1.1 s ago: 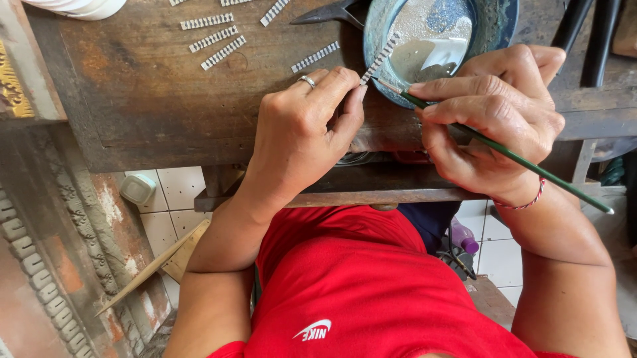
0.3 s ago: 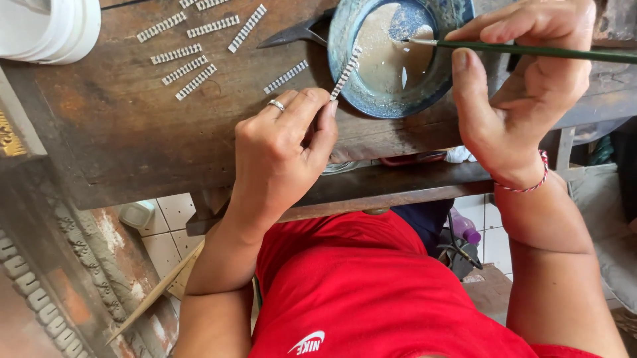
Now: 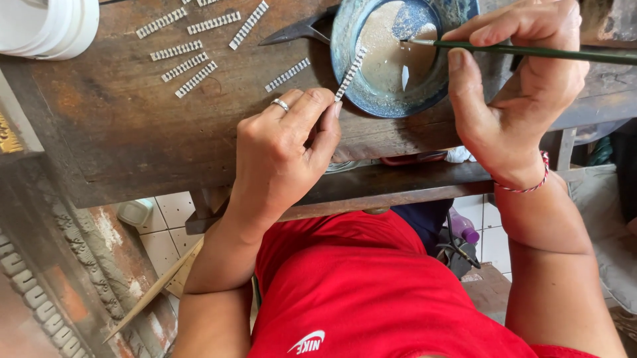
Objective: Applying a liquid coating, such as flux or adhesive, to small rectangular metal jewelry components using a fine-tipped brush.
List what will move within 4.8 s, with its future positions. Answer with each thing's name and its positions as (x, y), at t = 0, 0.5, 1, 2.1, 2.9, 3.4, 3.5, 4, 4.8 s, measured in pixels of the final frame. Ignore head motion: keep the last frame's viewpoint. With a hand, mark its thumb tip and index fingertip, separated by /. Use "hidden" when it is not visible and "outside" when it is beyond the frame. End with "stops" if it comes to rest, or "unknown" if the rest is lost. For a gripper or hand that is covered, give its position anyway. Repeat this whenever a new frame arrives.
green fine-tipped paintbrush: (532, 52) (501, 108) (480, 141) (456, 156) (457, 156) (528, 69) (530, 61) (523, 65) (475, 135)
right hand: (460, 40)/(489, 40) (439, 94)/(459, 97) (402, 108)/(414, 120) (393, 126)/(395, 128) (392, 127)/(394, 129) (477, 41)/(520, 45) (473, 40)/(517, 35) (454, 46)/(489, 44) (401, 111)/(411, 119)

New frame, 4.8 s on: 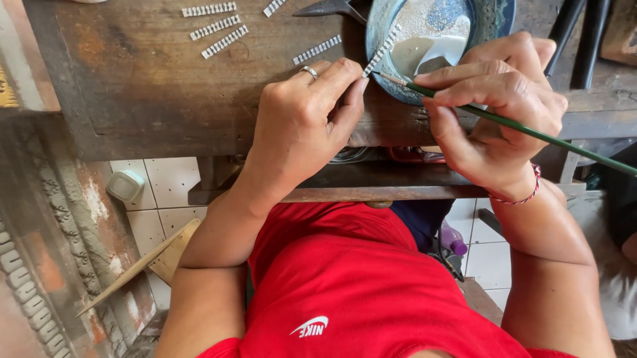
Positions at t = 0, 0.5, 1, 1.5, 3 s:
green fine-tipped paintbrush: (506, 122) (498, 122) (500, 123) (502, 124) (570, 38)
right hand: (433, 92)/(442, 102) (427, 85)/(433, 101) (428, 87)/(435, 103) (430, 90)/(434, 102) (508, 25)/(559, 17)

